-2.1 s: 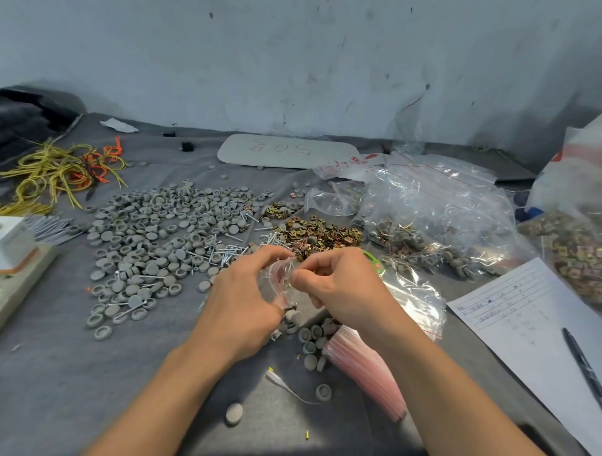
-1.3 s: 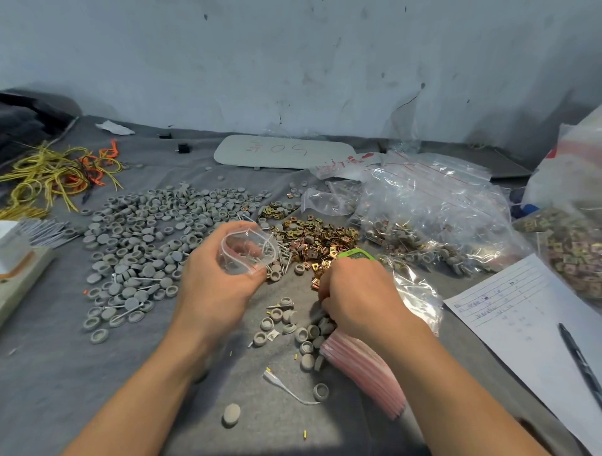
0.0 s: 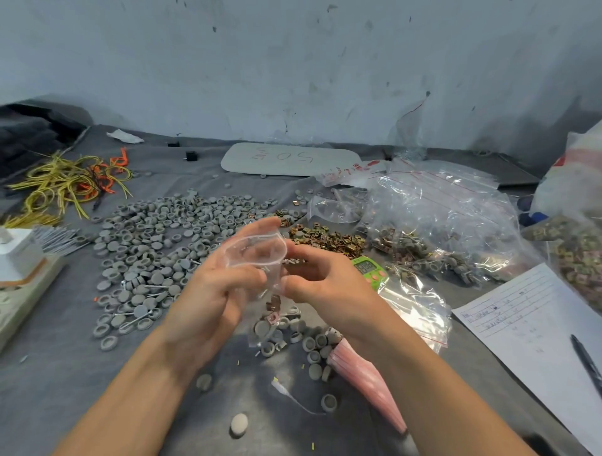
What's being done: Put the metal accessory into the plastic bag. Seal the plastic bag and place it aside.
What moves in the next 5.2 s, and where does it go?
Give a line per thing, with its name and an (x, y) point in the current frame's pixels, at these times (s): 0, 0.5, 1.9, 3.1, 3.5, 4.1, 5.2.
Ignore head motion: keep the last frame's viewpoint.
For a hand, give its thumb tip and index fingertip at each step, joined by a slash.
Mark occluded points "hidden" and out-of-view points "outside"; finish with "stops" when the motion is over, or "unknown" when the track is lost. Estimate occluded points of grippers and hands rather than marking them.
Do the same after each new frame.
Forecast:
small clear zip bag: (262, 282) (242, 271) (278, 286) (278, 278) (281, 279) (274, 285) (278, 277)
small brass metal clip: (274, 303) (259, 309) hidden (276, 304) (275, 305) stops
left hand: (266, 289)/(283, 226) (242, 253)/(263, 220) (291, 289)/(282, 271) (253, 254)/(251, 244) (256, 253)/(257, 254) (274, 260)/(272, 264) (260, 237)/(266, 250)
right hand: (281, 286)/(266, 255) (259, 319)/(258, 317) (270, 283)/(267, 274) (305, 249)/(306, 253) (303, 252)/(304, 254) (283, 255)/(285, 257) (309, 243)/(292, 251)

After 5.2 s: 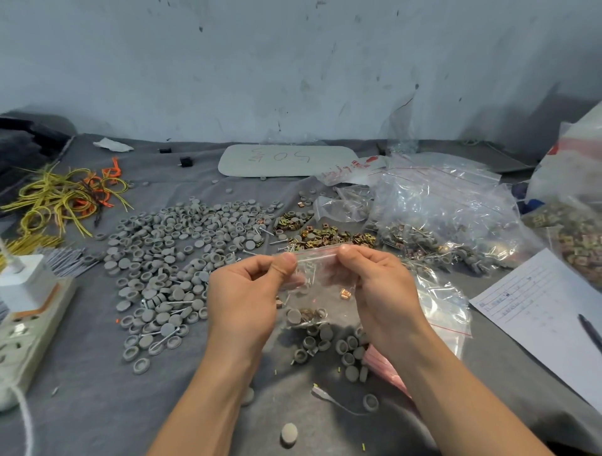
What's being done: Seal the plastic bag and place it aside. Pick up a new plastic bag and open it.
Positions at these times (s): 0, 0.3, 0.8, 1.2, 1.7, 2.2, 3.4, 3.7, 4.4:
small clear zip bag: (310, 285) (303, 273) (322, 247) (407, 233) (438, 226) (438, 226) hidden hidden hidden
empty clear zip bag: hidden hidden hidden hidden hidden hidden (411, 327) (436, 248) (411, 268)
left hand: (292, 247)/(298, 259) (279, 238)/(287, 243) (324, 286)/(325, 262) (386, 277)/(371, 245) (404, 316)/(411, 297) (436, 359)/(427, 344) (406, 338)/(414, 295) (408, 336)/(415, 298) (376, 312)/(367, 319)
right hand: (336, 248)/(322, 258) (309, 318)/(295, 295) (342, 281)/(336, 284) (400, 266)/(405, 258) (466, 257)/(462, 249) (421, 327)/(402, 299) (414, 326)/(395, 314) (432, 251)/(436, 234) (422, 246)/(419, 227)

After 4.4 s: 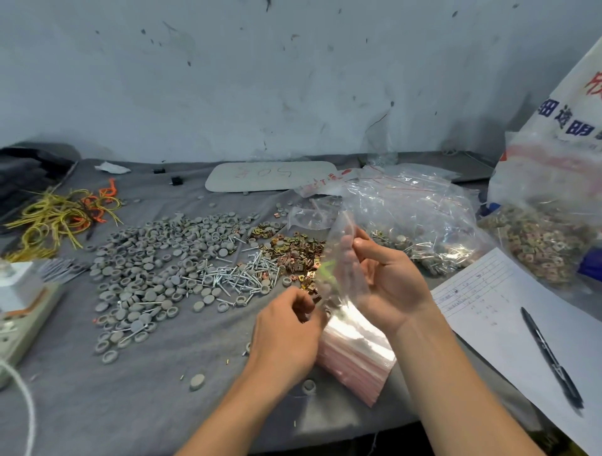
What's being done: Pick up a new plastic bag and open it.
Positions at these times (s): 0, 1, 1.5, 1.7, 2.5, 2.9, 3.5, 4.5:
empty clear zip bag: (340, 263) (429, 226) hidden hidden hidden hidden hidden hidden
small clear zip bag: hidden hidden (362, 332) (359, 331) (302, 249) (234, 258) (250, 301) (251, 308)
left hand: (322, 307)/(312, 313) (341, 331)/(358, 329) (351, 329)/(353, 331) (348, 307)/(350, 313) (300, 258)/(308, 266) (239, 259)/(252, 259) (254, 310)/(249, 317) (257, 281)/(250, 300)
right hand: (347, 243)/(345, 227) (435, 245)/(457, 205) (355, 324)/(345, 324) (352, 323)/(352, 322) (327, 246)/(317, 243) (243, 282)/(236, 250) (249, 291)/(243, 311) (256, 275)/(253, 300)

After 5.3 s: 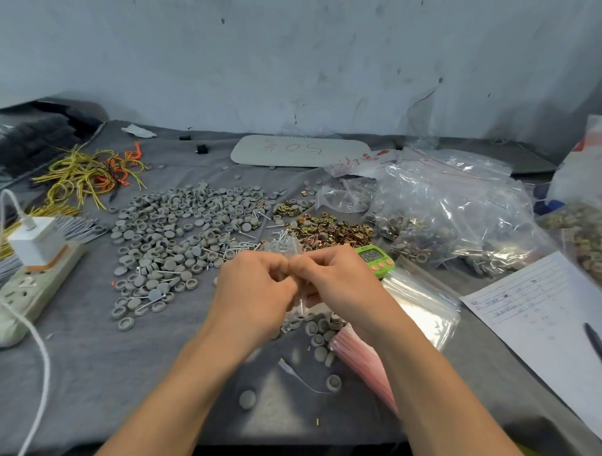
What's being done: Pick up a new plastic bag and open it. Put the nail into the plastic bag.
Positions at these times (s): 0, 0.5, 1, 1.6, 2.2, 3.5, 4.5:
small clear zip bag: (297, 277) (298, 267) (286, 258) (285, 241) (283, 224) (252, 282) (221, 242)
left hand: (292, 280)/(309, 285) (297, 278)/(299, 291) (273, 269)/(270, 234) (252, 262)/(263, 218) (293, 274)/(295, 216) (268, 325)/(291, 243) (236, 264)/(218, 219)
right hand: (290, 260)/(284, 283) (308, 276)/(287, 289) (293, 267)/(295, 289) (270, 269)/(257, 267) (281, 259)/(279, 245) (267, 299)/(261, 309) (292, 272)/(280, 275)

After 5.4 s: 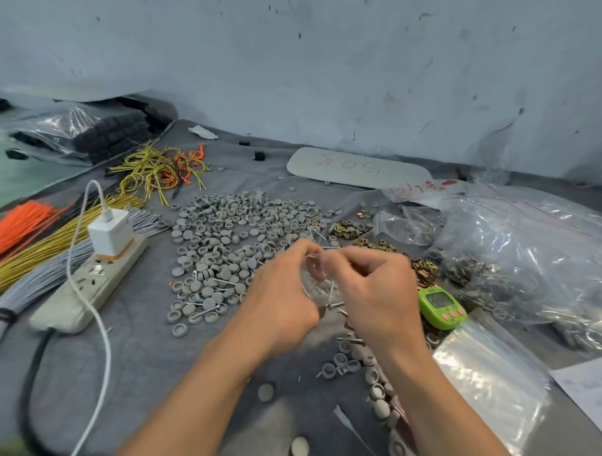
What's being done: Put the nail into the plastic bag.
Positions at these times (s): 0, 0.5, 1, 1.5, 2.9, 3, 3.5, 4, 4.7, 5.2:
small clear zip bag: (317, 279) (311, 272) (320, 282) (317, 261) (323, 271) (323, 264) (318, 258) (323, 264) (331, 275) (317, 259)
silver nail: hidden hidden hidden hidden hidden hidden hidden (348, 273) (340, 255) hidden
left hand: (316, 304)/(328, 262) (309, 294)/(315, 250) (318, 300)/(332, 264) (316, 284)/(317, 244) (337, 290)/(330, 254) (329, 289)/(323, 249) (331, 279)/(316, 238) (329, 285)/(319, 245) (335, 298)/(333, 257) (325, 279)/(312, 241)
right hand: (323, 256)/(315, 267) (343, 314)/(340, 318) (321, 287)/(306, 283) (368, 261)/(352, 252) (329, 251)/(320, 250) (359, 237)/(349, 247) (349, 314)/(329, 307) (353, 268)/(345, 271) (359, 254)/(347, 248) (352, 316)/(335, 310)

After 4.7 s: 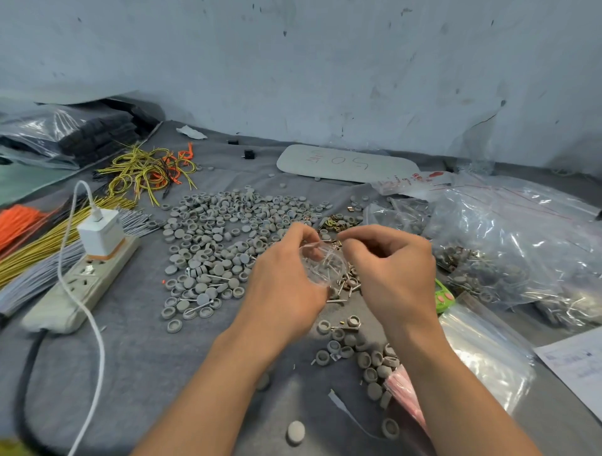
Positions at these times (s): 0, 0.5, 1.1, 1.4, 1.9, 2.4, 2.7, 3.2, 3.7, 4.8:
small clear zip bag: (322, 264) (307, 250) (309, 252) (311, 255) (312, 261) (315, 257) (316, 257) (313, 258) (315, 257) (314, 262)
silver nail: hidden hidden hidden hidden hidden hidden (323, 298) (321, 246) hidden hidden
left hand: (327, 287)/(322, 247) (316, 269)/(302, 232) (319, 271)/(302, 233) (318, 274)/(304, 237) (321, 279)/(325, 245) (324, 276)/(318, 244) (319, 278)/(314, 245) (322, 279)/(317, 244) (321, 275)/(316, 247) (328, 280)/(331, 258)
right hand: (348, 243)/(336, 237) (345, 305)/(328, 300) (348, 305)/(338, 303) (346, 285)/(337, 283) (315, 264)/(301, 253) (331, 299)/(321, 284) (333, 310)/(326, 305) (326, 246)/(320, 240) (355, 248)/(340, 240) (313, 265)/(303, 262)

